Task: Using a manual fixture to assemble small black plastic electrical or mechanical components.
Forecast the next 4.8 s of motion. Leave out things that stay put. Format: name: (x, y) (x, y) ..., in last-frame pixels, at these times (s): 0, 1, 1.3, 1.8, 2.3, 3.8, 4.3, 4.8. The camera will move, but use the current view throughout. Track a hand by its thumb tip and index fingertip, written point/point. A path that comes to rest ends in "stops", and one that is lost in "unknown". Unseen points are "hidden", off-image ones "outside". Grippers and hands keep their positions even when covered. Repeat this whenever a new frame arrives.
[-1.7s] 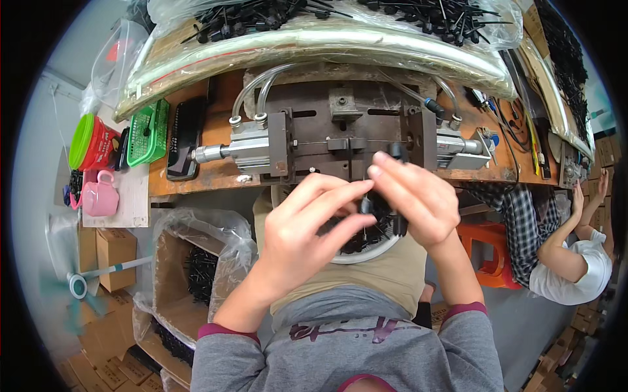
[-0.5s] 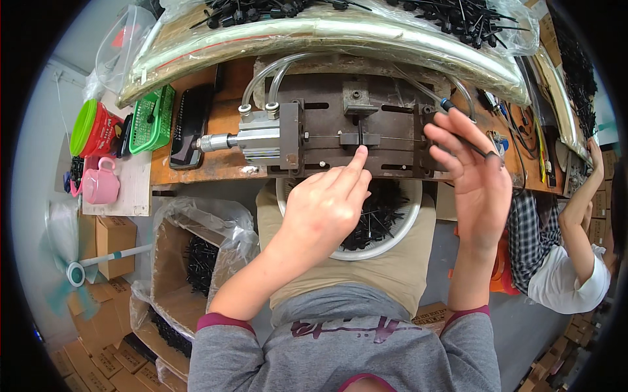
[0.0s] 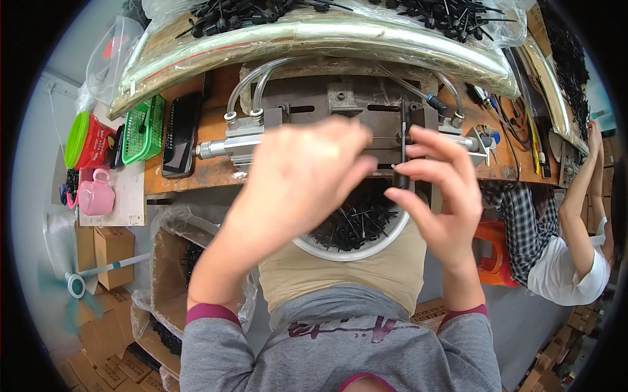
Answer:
black plastic stem with cap: (402, 157) (355, 163) hidden hidden hidden hidden hidden hidden
black plastic stem with cap: hidden (376, 53) (352, 131) (350, 133) hidden hidden hidden hidden
black plastic stem with cap: hidden hidden (410, 11) (435, 0) (382, 164) (347, 150) hidden hidden
left hand: (359, 163)/(358, 139) (385, 82)/(382, 57) (350, 193)/(354, 172) (350, 191)/(350, 173) (363, 172)/(355, 138) (358, 36)/(352, 24) (344, 194)/(345, 177) (347, 188)/(348, 172)
right hand: (392, 190)/(402, 167) (440, 43)/(434, 20) (422, 12)/(406, 2) outside (384, 164)/(367, 128) (361, 176)/(366, 149) (456, 25)/(440, 2) (454, 10)/(456, 0)

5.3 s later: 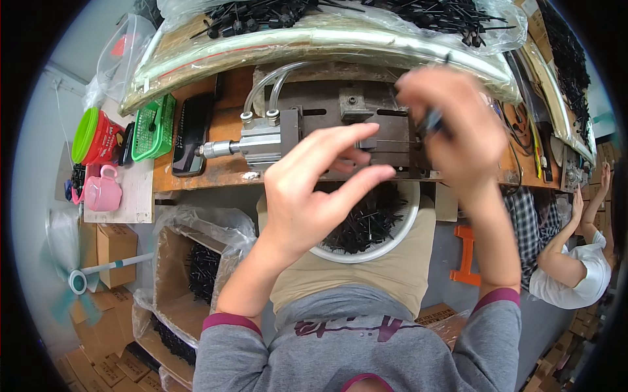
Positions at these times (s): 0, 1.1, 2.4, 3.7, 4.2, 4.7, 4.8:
clear plastic bag: (486, 24) (486, 24) (486, 24) outside outside outside outside
bunch of black plastic stems: (432, 116) (432, 193) (409, 175) hidden hidden hidden hidden
left hand: (378, 174)/(372, 126) (352, 192)/(358, 175) (355, 188)/(358, 171) (389, 174)/(400, 130) outside outside outside
right hand: (418, 105)/(411, 80) (418, 176)/(419, 156) (395, 192)/(409, 168) (398, 23)/(394, 11) (434, 29)/(426, 25) unknown

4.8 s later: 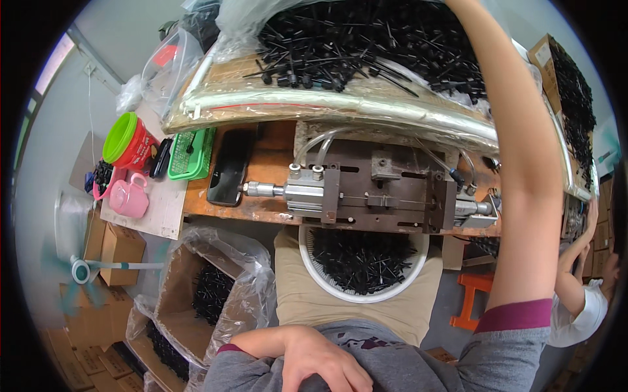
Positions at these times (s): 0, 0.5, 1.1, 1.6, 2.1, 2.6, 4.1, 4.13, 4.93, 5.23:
clear plastic bag: (255, 22) (375, 21) stops
black plastic stem with cap: hidden hidden hidden (349, 65) (385, 197) (382, 193) hidden hidden hidden hidden
black plastic stem with cap: hidden hidden hidden (446, 83) (468, 86) (451, 182) hidden hidden hidden hidden
black plastic stem with cap: hidden hidden hidden hidden hidden hidden hidden hidden (398, 209) (381, 205)
left hand: outside (275, 71)/(259, 53) (337, 78)/(338, 57) (336, 68)/(354, 56) (371, 241)/(380, 223) (373, 242)/(378, 228) (360, 208)/(377, 182) (362, 218)/(376, 192) (390, 245)/(395, 205) (376, 245)/(381, 226)
right hand: outside (303, 82)/(318, 44) (395, 74)/(396, 63) (438, 87)/(437, 83) (463, 95)/(459, 84) (445, 200)/(450, 173) (382, 229)/(395, 211) (392, 204)/(405, 187) (421, 186)/(419, 180) (429, 102)/(432, 93)

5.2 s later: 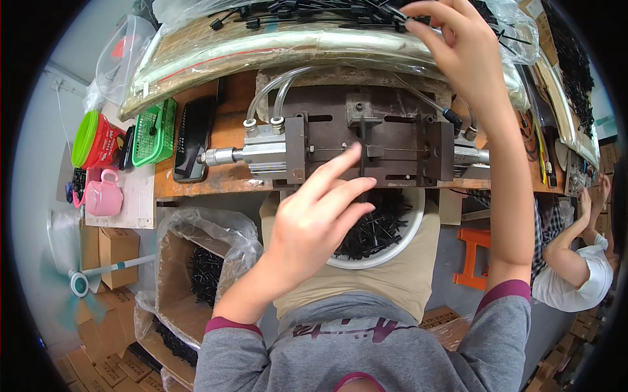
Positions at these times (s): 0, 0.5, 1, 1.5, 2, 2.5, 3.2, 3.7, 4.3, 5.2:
black plastic stem with cap: (363, 157) (364, 147) (359, 175) (348, 211) (79, 119) hidden hidden hidden hidden hidden
black plastic stem with cap: (400, 14) (401, 17) (387, 159) (365, 148) hidden hidden hidden hidden hidden hidden
black plastic stem with cap: hidden hidden hidden hidden hidden hidden (346, 34) (366, 150) hidden hidden
black plastic stem with cap: hidden hidden hidden hidden hidden hidden (396, 20) (409, 71) (368, 171) hidden
black plastic stem with cap: hidden hidden hidden hidden hidden hidden hidden (444, 111) (394, 166) (363, 170)
left hand: (363, 205)/(366, 182) (362, 200)/(367, 183) (355, 214)/(358, 194) (341, 249)/(344, 233) (122, 134)/(93, 131) (122, 23)/(125, 13) (357, 44)/(347, 26) (363, 205)/(366, 189) (372, 111)/(363, 89) (335, 79)/(336, 54)
right hand: (411, 33)/(413, 23) (412, 37)/(412, 30) (389, 194)/(394, 174) (367, 195)/(371, 184) (386, 202)/(377, 193) (399, 200)/(392, 194) (389, 31)/(382, 9) (408, 104)/(412, 80) (392, 199)/(395, 182) (380, 29)/(377, 23)

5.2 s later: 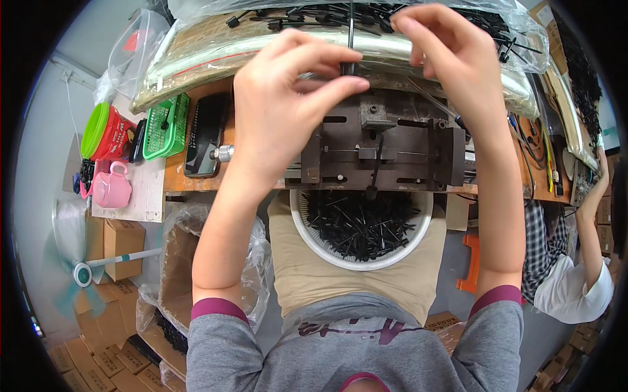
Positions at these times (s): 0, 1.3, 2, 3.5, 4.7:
left hand: (352, 81)/(353, 57) (280, 25)/(276, 19) (337, 186)/(344, 152) outside (376, 203)/(376, 187)
right hand: (396, 34)/(393, 27) (387, 209)/(393, 194) (386, 93)/(399, 81) (382, 206)/(384, 192) (420, 37)/(424, 24)

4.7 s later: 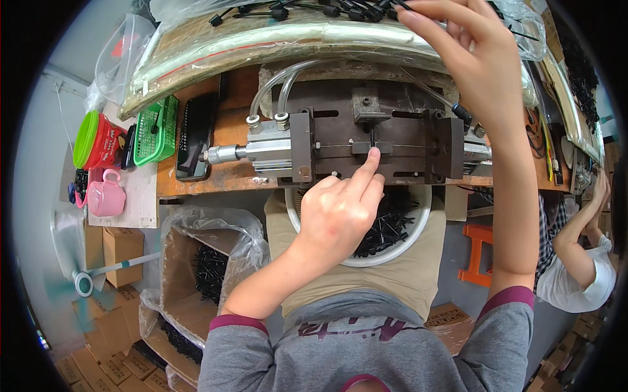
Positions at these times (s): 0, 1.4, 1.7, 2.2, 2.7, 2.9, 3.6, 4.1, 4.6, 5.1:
bunch of black plastic stems: hidden (442, 2) (389, 120) (394, 206) (426, 176) (459, 171) (432, 205) (448, 177) hidden hidden
black plastic stem with cap: hidden hidden hidden (368, 169) (376, 141) (385, 141) hidden hidden hidden hidden
left hand: (374, 199)/(373, 182) (394, 193)/(396, 158) (402, 168)/(393, 129) (383, 217)/(387, 194) (367, 203)/(373, 180) (384, 192)/(378, 182) (401, 213)/(409, 190) (376, 203)/(379, 185) (411, 178)/(399, 165) (375, 142)/(359, 118)
right hand: (415, 24)/(418, 11) outside (399, 145)/(388, 116) (396, 221)/(377, 185) (437, 196)/(423, 164) (467, 187)/(456, 162) (460, 213)/(450, 207) (461, 193)/(444, 159) (469, 151)/(462, 117) (379, 147)/(335, 105)

